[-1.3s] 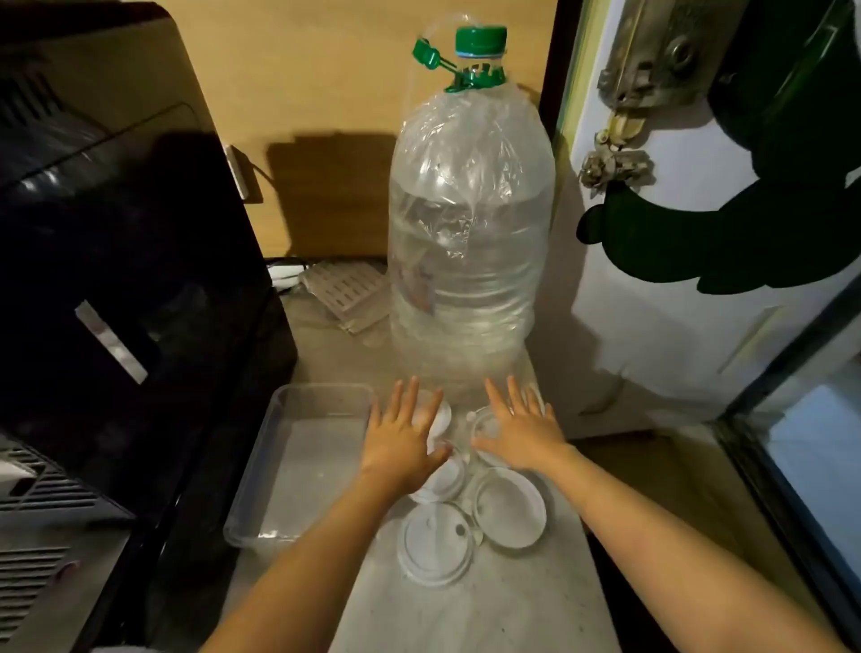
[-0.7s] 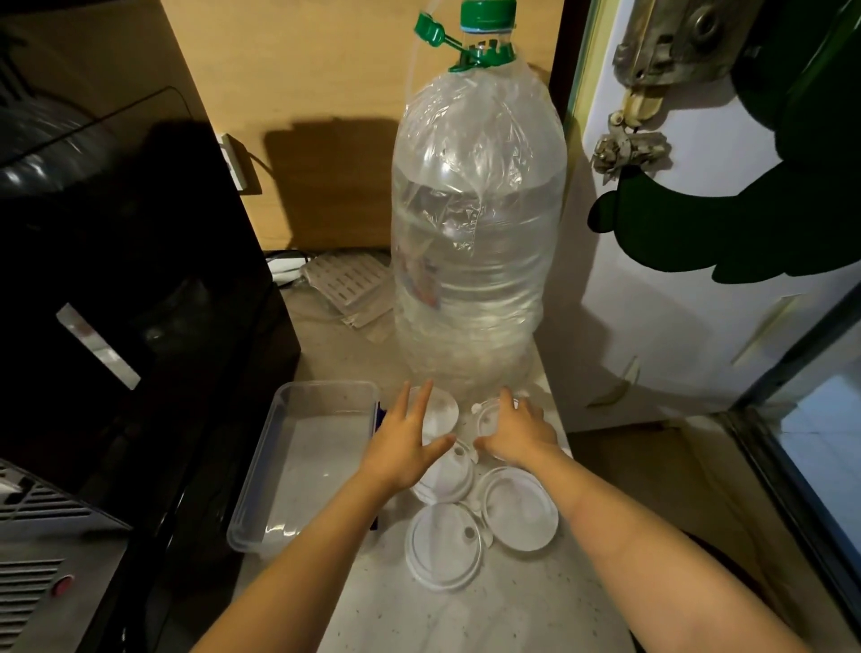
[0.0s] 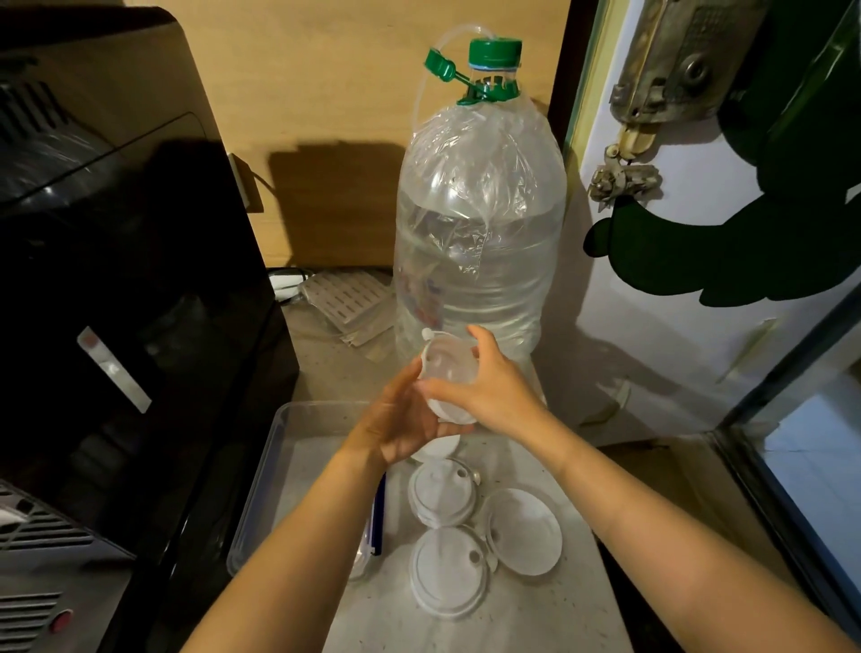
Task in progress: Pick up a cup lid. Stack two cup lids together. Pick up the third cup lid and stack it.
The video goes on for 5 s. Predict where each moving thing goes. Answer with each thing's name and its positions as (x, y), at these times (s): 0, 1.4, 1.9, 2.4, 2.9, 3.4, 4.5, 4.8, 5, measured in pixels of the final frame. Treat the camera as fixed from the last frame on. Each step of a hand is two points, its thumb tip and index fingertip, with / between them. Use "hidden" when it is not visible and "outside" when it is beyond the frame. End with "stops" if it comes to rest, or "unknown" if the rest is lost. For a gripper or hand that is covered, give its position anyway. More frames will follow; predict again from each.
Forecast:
white plastic cup lid: (451, 377) (452, 425) (446, 433) (448, 418) (434, 411) (428, 420) (341, 433) (327, 428) (328, 426)
white plastic cup lid: (522, 530) (512, 525) (528, 422) (461, 410) (445, 403) (436, 412) (349, 428) (335, 423) (335, 421)
white plastic cup lid: (435, 440) hidden hidden hidden hidden hidden (417, 434) (417, 430) (419, 415)
left hand: (439, 365)/(480, 354) (443, 420)/(474, 407) (436, 425)/(471, 409) (448, 419)/(478, 388) (437, 419)/(459, 380) (435, 416)/(455, 390) (333, 438)/(356, 398) (321, 433)/(344, 394) (320, 429)/(343, 393)
right hand: (411, 382)/(463, 316) (493, 568)/(500, 468) (499, 462)/(514, 388) (434, 438)/(455, 347) (413, 424)/(445, 340) (404, 416)/(437, 363) (392, 460)/(429, 399) (401, 469)/(425, 402) (402, 451)/(432, 382)

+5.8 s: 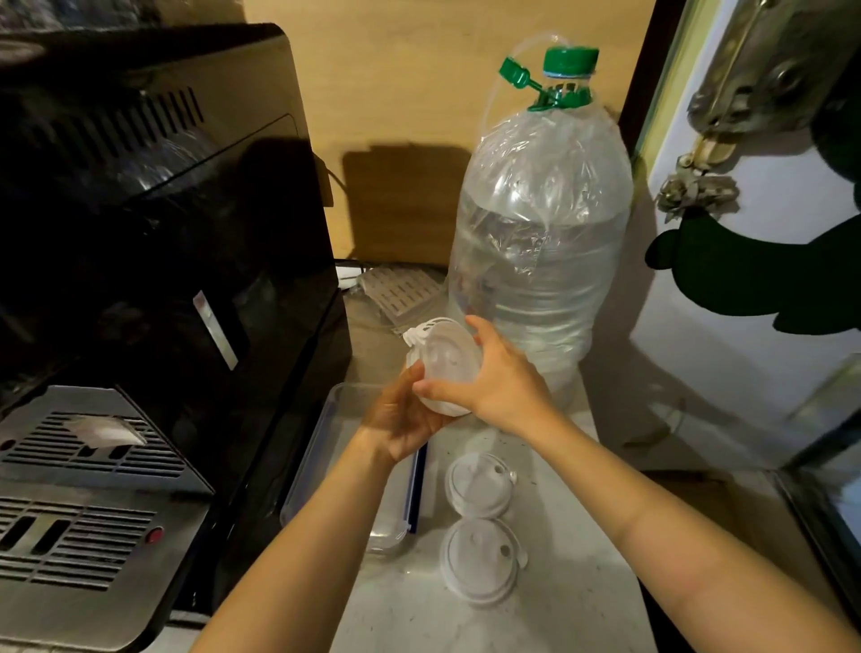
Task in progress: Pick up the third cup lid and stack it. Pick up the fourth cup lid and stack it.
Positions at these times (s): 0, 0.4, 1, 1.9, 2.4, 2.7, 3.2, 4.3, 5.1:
white plastic cup lid: (448, 365) (446, 364) (435, 372) (419, 413) (413, 413) (410, 407) (419, 399) hidden hidden
white plastic cup lid: (480, 483) (480, 483) (480, 483) (470, 483) (474, 445) (486, 364) (447, 360) (431, 369) (425, 379)
left hand: (435, 372)/(463, 354) (439, 367)/(460, 343) (433, 371)/(451, 352) (410, 418)/(427, 389) (403, 417)/(421, 387) (401, 408)/(417, 381) (411, 393)/(432, 361) (425, 385)/(425, 344) (428, 385)/(436, 354)
right hand: (409, 384)/(460, 309) (404, 381)/(441, 322) (401, 393)/(436, 343) (444, 523)/(461, 455) (450, 464)/(471, 415) (476, 350)/(479, 324) (470, 345)/(435, 338) (416, 376)/(457, 333) (411, 382)/(433, 329)

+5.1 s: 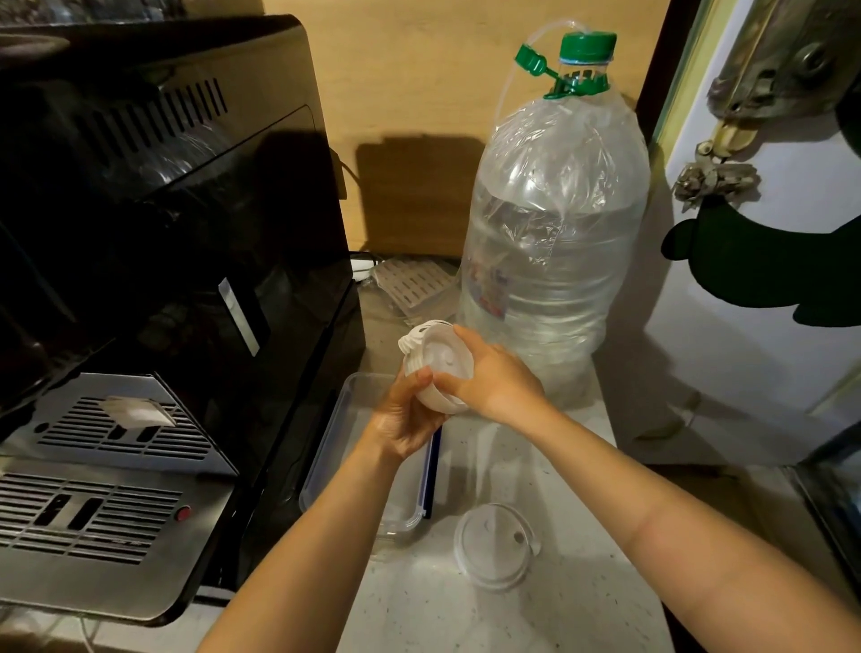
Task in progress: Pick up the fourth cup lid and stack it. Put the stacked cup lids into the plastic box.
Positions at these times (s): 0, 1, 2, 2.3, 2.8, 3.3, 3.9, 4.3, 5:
white plastic cup lid: (441, 366) (435, 411) (425, 393) (443, 384) (433, 370) hidden hidden hidden hidden
white plastic cup lid: (492, 545) (492, 552) (526, 392) (502, 331) (456, 335) (439, 349) (437, 353) (426, 354) (382, 346)
left hand: (445, 371)/(450, 343) (425, 420)/(441, 386) (413, 400)/(430, 366) (433, 387)/(448, 355) (433, 364)/(446, 329) (430, 360)/(439, 325) (439, 360)/(444, 325) (431, 357)/(435, 329) (413, 371)/(377, 311)
right hand: (427, 370)/(448, 318) (499, 568)/(455, 481) (511, 428)/(511, 344) (475, 352)/(535, 296) (434, 354)/(488, 320) (426, 379)/(462, 320) (428, 403)/(444, 314) (415, 402)/(432, 318) (389, 314)/(389, 328)

